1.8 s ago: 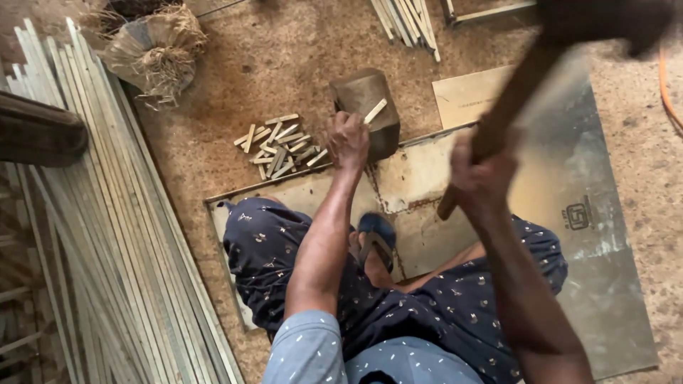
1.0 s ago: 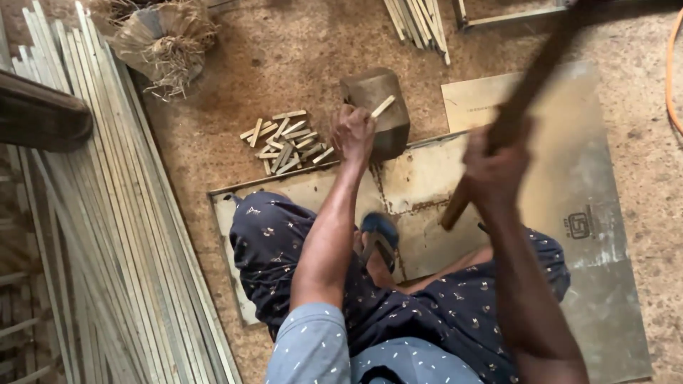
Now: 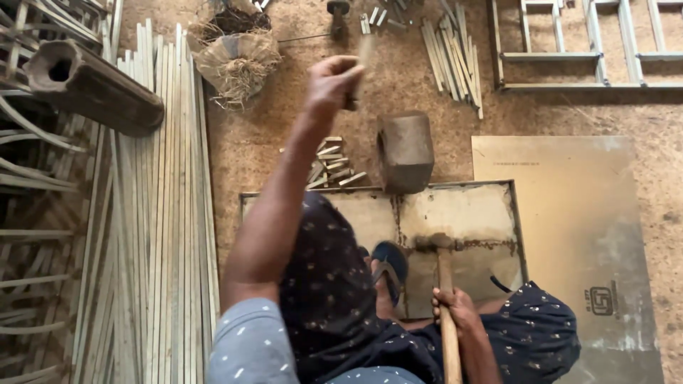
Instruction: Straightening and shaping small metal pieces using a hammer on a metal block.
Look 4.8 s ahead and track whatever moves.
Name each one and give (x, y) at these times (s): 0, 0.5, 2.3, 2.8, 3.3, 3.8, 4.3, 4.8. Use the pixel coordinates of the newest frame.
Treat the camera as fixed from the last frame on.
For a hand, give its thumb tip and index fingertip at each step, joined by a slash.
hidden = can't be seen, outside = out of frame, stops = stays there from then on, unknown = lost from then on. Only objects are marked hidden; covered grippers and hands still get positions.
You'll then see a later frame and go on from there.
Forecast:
ball-peen hammer with wooden handle: (446, 286) (431, 270) hidden hidden (435, 257) (449, 262) (567, 266) (639, 281)
short square metal bar: (364, 59) (324, 143) (324, 26) stops
short square metal bar: hidden hidden hidden (304, 142) (340, 95) (394, 154) (428, 187) (447, 203)
left hand: (360, 67)/(364, 64) (320, 143)/(334, 144) (308, 170)/(301, 171) (293, 147)/(290, 142) (326, 74)/(327, 76) (393, 136)/(395, 133) (446, 179)/(439, 175) (449, 187)/(448, 177)

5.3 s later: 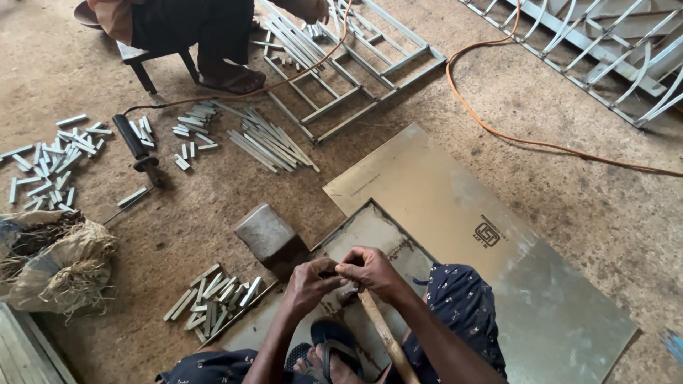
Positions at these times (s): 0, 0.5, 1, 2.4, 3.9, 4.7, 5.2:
short square metal bar: (335, 271) (343, 272) (346, 270) (340, 273) (337, 273) (339, 271) (319, 267)
left hand: (344, 281)/(339, 273) (344, 280)/(337, 275) (346, 279)/(339, 271) (329, 262)/(328, 260) (342, 266)/(332, 256) (339, 264)/(338, 272) (317, 252)/(320, 258)
right hand: (338, 266)/(342, 270) (350, 261)/(348, 264) (347, 269)/(347, 272) (352, 278)/(354, 279) (347, 286)/(350, 282) (347, 284)/(349, 280) (348, 287)/(348, 290)

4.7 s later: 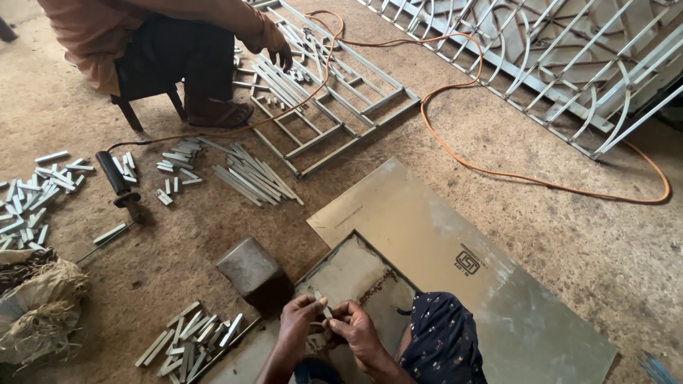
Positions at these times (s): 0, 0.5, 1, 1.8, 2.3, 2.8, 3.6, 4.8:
ball-peen hammer with wooden handle: (335, 341) (335, 341) (335, 341) (335, 341) (335, 341) (335, 341) (335, 341) (364, 352)
short square metal bar: (323, 306) (303, 302) (299, 299) (290, 300) (291, 300) (288, 299) (263, 285) (254, 286)
left hand: (323, 299)/(322, 307) (300, 287)/(304, 293) (298, 285)/(300, 289) (294, 291)/(292, 290) (293, 294)/(291, 287) (291, 294)/(288, 287) (264, 281)/(261, 278) (259, 286)/(256, 285)
right hand: (332, 319)/(334, 315) (333, 323)/(334, 326) (340, 328)/(344, 330) (330, 337)/(333, 338) (327, 341)/(330, 342) (319, 346)/(322, 347) (524, 187)/(515, 189) (351, 360)/(355, 344)

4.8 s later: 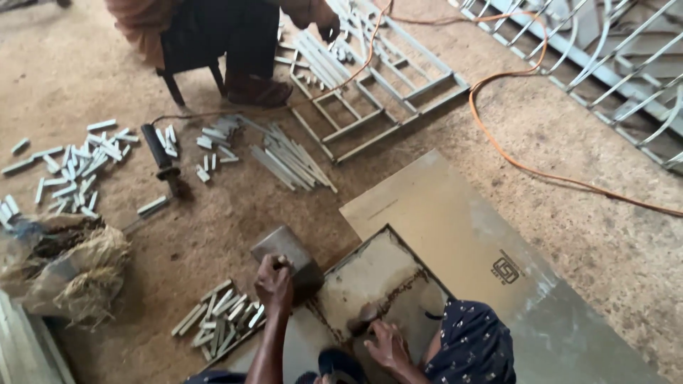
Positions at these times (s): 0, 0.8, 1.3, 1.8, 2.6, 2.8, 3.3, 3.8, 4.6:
ball-peen hammer with wooden handle: (382, 339) (386, 355) (409, 361) (380, 232) (344, 268) (360, 304) (393, 238) (354, 278) (334, 250)
short square metal bar: (281, 261) (277, 261) (284, 252) (293, 251) stops
left hand: (285, 262)/(282, 260) (284, 264)/(279, 262) (293, 255)/(284, 259) (297, 254)/(291, 253) (292, 254)/(287, 246) (290, 251)/(287, 245) (290, 259)/(285, 258) (286, 260)/(285, 261) (288, 254)/(287, 258)
right hand: (367, 342)/(372, 327) (371, 338)/(379, 324) (387, 351)/(389, 346) (360, 291)/(373, 272) (351, 299)/(354, 272) (354, 332)/(357, 318) (375, 286)/(386, 278) (352, 307)/(354, 288) (351, 270)/(348, 262)

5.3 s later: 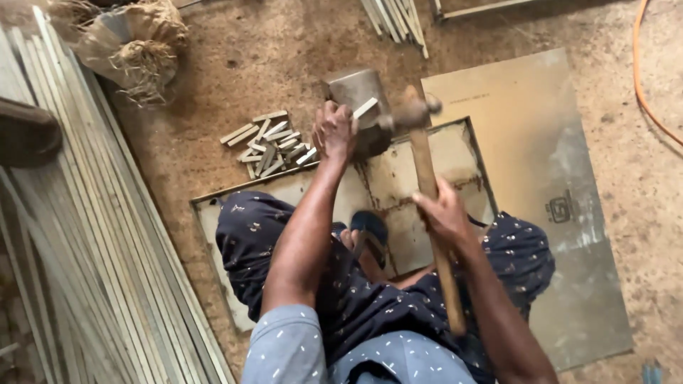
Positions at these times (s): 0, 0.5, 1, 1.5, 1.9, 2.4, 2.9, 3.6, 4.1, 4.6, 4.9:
ball-peen hammer with wooden handle: (427, 181) (428, 262) (425, 261) (428, 256) (512, 103) (438, 152) (403, 135) (425, 251) (430, 249) (440, 234) (433, 234)
short square metal bar: (364, 109) (361, 110) (361, 98) (361, 116) (361, 115) (362, 114) (361, 117) (362, 91) (279, 157) outside hidden
left hand: (354, 118)/(346, 115) (365, 109)/(355, 104) (368, 107)/(359, 110) (348, 122)/(346, 122) (346, 121)/(346, 124) (351, 124)/(348, 118) (352, 126)/(347, 122) (359, 102)/(355, 102) (276, 167)/(281, 170) (243, 58)/(232, 48) (292, 172)/(291, 164)
right hand: (415, 198)/(427, 180) (414, 249)/(418, 249) (412, 250)/(416, 250) (414, 248)/(417, 244) (454, 161)/(481, 138) (422, 196)/(430, 181) (416, 161)/(431, 151) (416, 244)/(418, 248) (420, 247)/(424, 252) (436, 237)/(438, 242) (431, 238)/(433, 243)

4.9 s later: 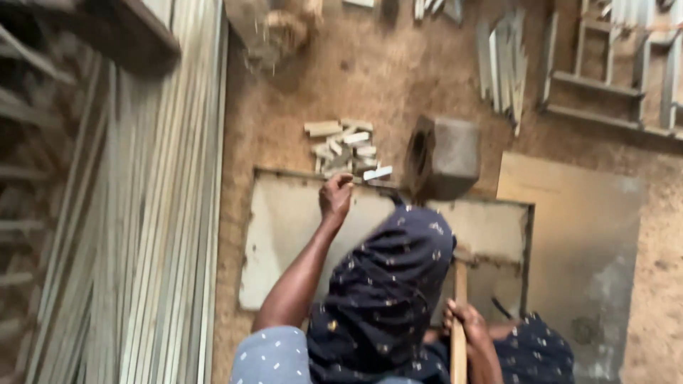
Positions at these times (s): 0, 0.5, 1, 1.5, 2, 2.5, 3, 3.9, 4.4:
ball-peen hammer with wooden handle: (460, 304) (461, 313) (462, 321) (462, 311) (454, 323) (450, 354) (450, 354) (431, 327) (460, 328)
short square metal bar: hidden (341, 158) (347, 156) (359, 161) (417, 131) (490, 247) (499, 272) (445, 169) (466, 170)
left hand: (354, 185)/(356, 178) (331, 174)/(330, 169) (343, 156)/(344, 152) (363, 154)/(362, 148) (420, 122)/(415, 89) (490, 230)/(491, 213) (486, 282)/(498, 261) (447, 168)/(441, 163) (462, 178)/(458, 171)
right hand: (453, 306)/(452, 311) (454, 304)/(456, 306) (455, 303)/(455, 308) (453, 304)/(454, 306) (441, 301)/(441, 310) (447, 279)/(447, 271) (515, 267)/(516, 267) (418, 316)/(430, 312) (445, 318)/(450, 313)

